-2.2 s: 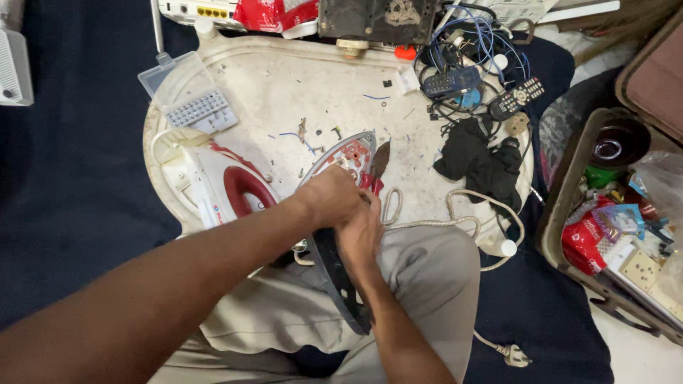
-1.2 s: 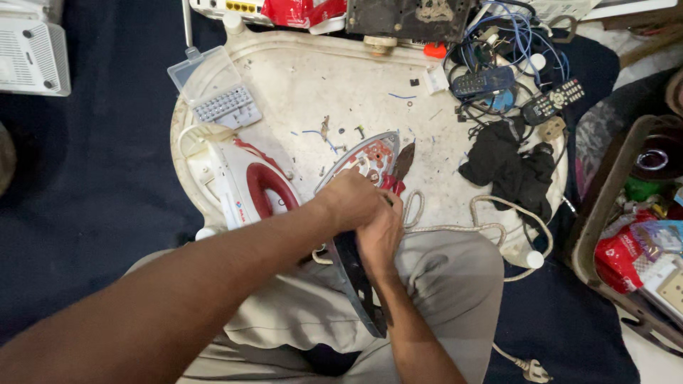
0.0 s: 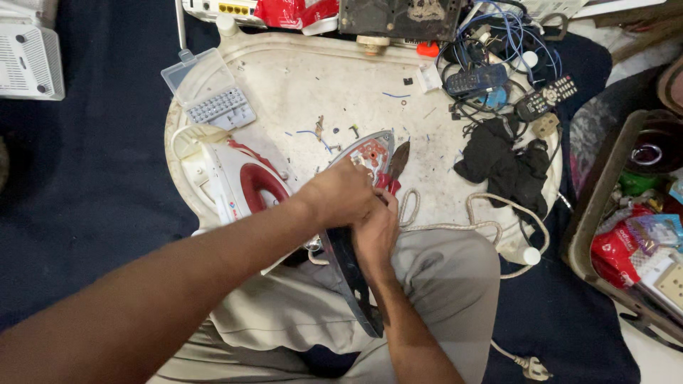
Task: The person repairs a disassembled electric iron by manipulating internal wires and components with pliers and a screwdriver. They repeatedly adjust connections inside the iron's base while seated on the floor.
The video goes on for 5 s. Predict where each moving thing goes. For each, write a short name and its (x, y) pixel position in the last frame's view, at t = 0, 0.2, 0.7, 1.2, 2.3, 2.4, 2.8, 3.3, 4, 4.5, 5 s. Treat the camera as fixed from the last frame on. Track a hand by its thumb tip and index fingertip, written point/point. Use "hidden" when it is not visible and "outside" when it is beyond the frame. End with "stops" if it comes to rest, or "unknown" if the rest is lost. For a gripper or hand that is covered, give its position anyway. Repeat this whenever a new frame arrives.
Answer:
green-handled screwdriver: hidden hidden hidden (325, 197) (313, 200) (309, 202) (302, 200) (312, 203) (322, 200) (328, 204) (329, 207)
metal iron soleplate with red sealant: (363, 160) (365, 159) (364, 161) (357, 167) (353, 168) (348, 167) stops
left hand: (359, 207)/(352, 200) (357, 206)/(348, 200) (357, 208)/(354, 204) (328, 199)/(313, 204) (322, 202)/(310, 198) (317, 205)/(305, 200) (310, 201)/(297, 198) (314, 206)/(303, 207) (326, 203)/(312, 209) (331, 208)/(318, 210) (331, 212)/(319, 215)
right hand: (352, 204)/(360, 193) (346, 206)/(363, 190) (356, 203)/(362, 188) (357, 202)/(362, 189) (362, 220)/(348, 195) (359, 221)/(342, 194) (356, 220)/(339, 198) (352, 221)/(338, 208) stops

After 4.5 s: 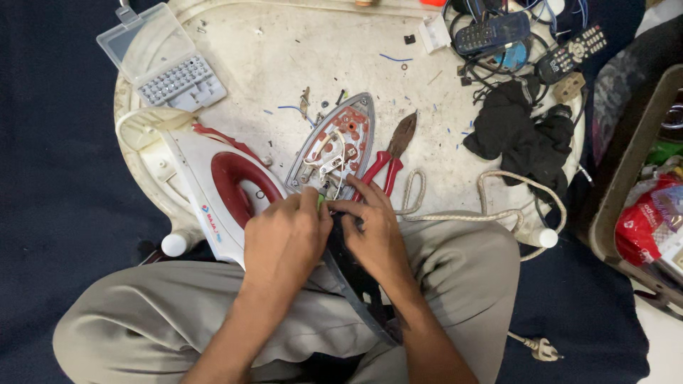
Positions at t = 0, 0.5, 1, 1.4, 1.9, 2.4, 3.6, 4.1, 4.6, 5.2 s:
green-handled screwdriver: (321, 199) (322, 203) (322, 201) (323, 200) (323, 198) (309, 187) (325, 186) (318, 177) (322, 178) (338, 185)
left hand: (325, 205)/(309, 208) (324, 209)/(310, 213) (317, 216)/(312, 214) (318, 215)/(311, 214) (321, 207)/(311, 208) (326, 191)/(309, 172) (329, 195)/(317, 177) (328, 185)/(310, 173) (329, 188)/(313, 170) (337, 193)/(333, 178)

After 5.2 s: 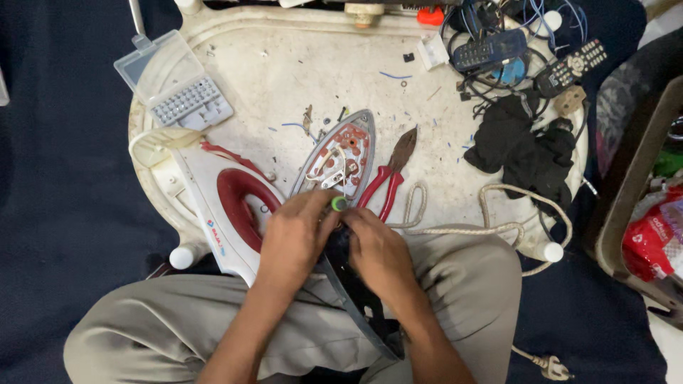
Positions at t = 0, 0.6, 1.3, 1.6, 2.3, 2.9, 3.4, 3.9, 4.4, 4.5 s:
green-handled screwdriver: (338, 204) (332, 197) hidden hidden hidden hidden hidden hidden (362, 171) (364, 170)
red-handled pliers: (392, 171) (392, 171) (392, 171) (401, 176) (403, 176) (418, 174) (400, 220) (401, 234) (397, 248) (391, 242)
metal iron soleplate with red sealant: (340, 159) (343, 155) (356, 153) (356, 153) (378, 168) (377, 156) (384, 148) (390, 155) (387, 161) (390, 161)
black plastic iron base cover: (357, 292) (357, 294) (384, 318) stops
left hand: (338, 211)/(333, 197) (342, 210)/(345, 175) (353, 208)/(343, 204) (341, 211)/(334, 214) (339, 202)/(337, 202) (369, 204)/(357, 201) (364, 191)/(362, 183) (363, 168)/(364, 166) (364, 187)/(364, 163) (368, 185)/(367, 160)
right hand: (354, 233)/(343, 211) (338, 208)/(340, 189) (382, 202)/(381, 178) (364, 202)/(408, 177) (373, 200)/(389, 203) (412, 194)/(405, 188) (419, 259)/(395, 219) (430, 270)/(398, 233) (441, 283)/(393, 240) (433, 274)/(387, 242)

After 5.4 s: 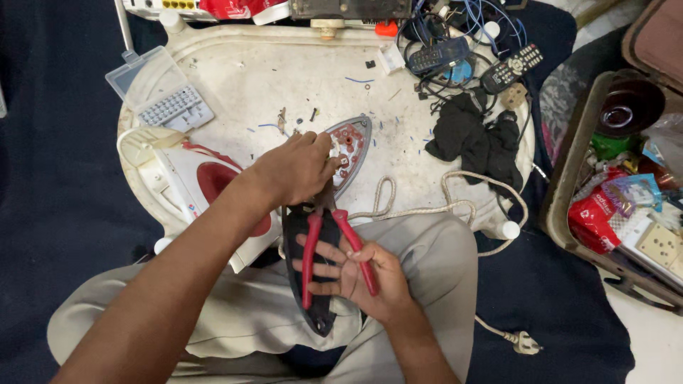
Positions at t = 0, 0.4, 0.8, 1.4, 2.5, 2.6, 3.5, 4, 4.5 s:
red-handled pliers: (327, 215) (335, 210) (330, 213) (327, 215) (333, 210) (327, 220) (328, 216) (320, 216) (318, 229)
metal iron soleplate with red sealant: (344, 154) (352, 151) (346, 156) (342, 145) (345, 150) (349, 149) (349, 146) (321, 156) (313, 164)
left hand: (330, 175)/(333, 163) (344, 163)/(331, 145) (330, 169)/(322, 153) (335, 158)/(330, 147) (325, 151)/(317, 153) (328, 145)/(321, 148) (345, 154)/(343, 140) (309, 185)/(309, 174) (292, 204)/(289, 196)
right hand: (357, 254)/(328, 227) (360, 249)/(328, 222) (344, 234)/(312, 235) (337, 244)/(311, 237) (345, 237)/(321, 228) (325, 243)/(303, 227) (324, 235)/(302, 233) (330, 232)/(310, 239) (331, 252)/(311, 251)

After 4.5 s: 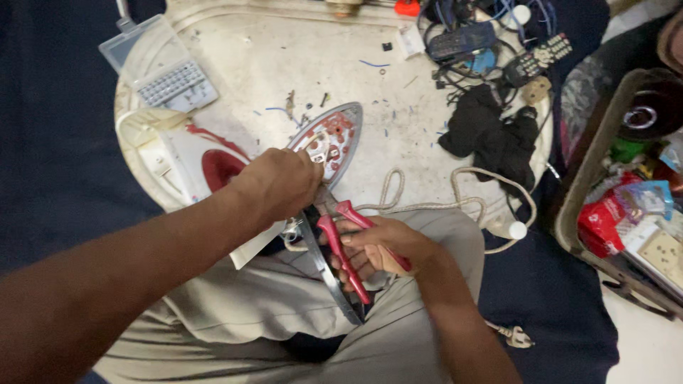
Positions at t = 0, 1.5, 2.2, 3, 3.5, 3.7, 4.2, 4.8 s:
green-handled screwdriver: hidden hidden (327, 160) (313, 138) (306, 127) (302, 126) (313, 140) (318, 142)
red-handled pliers: (334, 214) (332, 209) (357, 218) (376, 157) (360, 135) (359, 139) (368, 144) (364, 143)
metal iron soleplate with red sealant: (328, 143) (342, 141) (365, 136) (349, 134) (334, 119) (327, 118) stops
left hand: (304, 185)/(301, 177) (295, 176)/(290, 175) (329, 162)/(312, 155) (311, 145)/(307, 135) (299, 137)/(308, 119) (300, 140)/(308, 120) (308, 154)/(324, 140) (312, 158)/(319, 142)
right hand: (348, 239)/(325, 236) (346, 243)/(326, 220) (372, 256)/(350, 221) (358, 180)/(389, 149) (342, 168)/(369, 122) (340, 178)/(370, 137) (353, 182)/(374, 138) (365, 161)/(342, 151)

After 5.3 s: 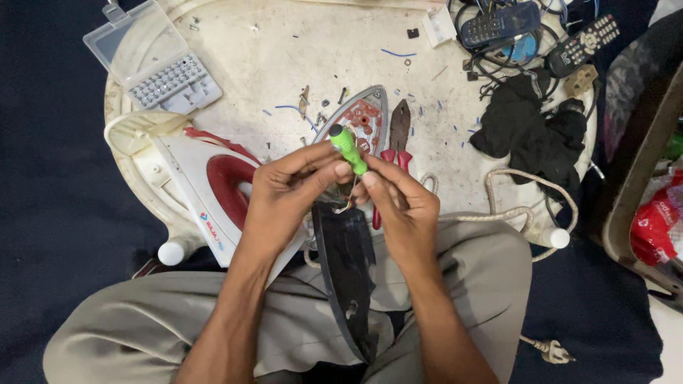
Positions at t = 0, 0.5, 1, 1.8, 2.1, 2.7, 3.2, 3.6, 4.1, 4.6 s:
green-handled screwdriver: (349, 151) (351, 143) (376, 143) (360, 152) (347, 167) (352, 161) (356, 157) (360, 166) (339, 159) (353, 163)
metal iron soleplate with red sealant: (360, 127) (360, 127) (343, 136) (346, 130) stops
left hand: (339, 171)/(342, 148) (344, 167)/(343, 143) (306, 167)/(307, 163) (320, 170)/(320, 166) (354, 176)/(364, 145) (347, 178)/(353, 145) (347, 174)/(352, 145) (352, 182)/(362, 154) (345, 171)/(333, 143) (353, 178)/(352, 149)
right hand: (369, 179)/(365, 156) (354, 177)/(362, 155) (360, 158)/(374, 152) (352, 174)/(359, 159) (351, 182)/(356, 162) (348, 179)/(353, 161) (350, 178)/(346, 167) (356, 178)/(357, 159) (358, 183)/(353, 167) (366, 184)/(377, 177)

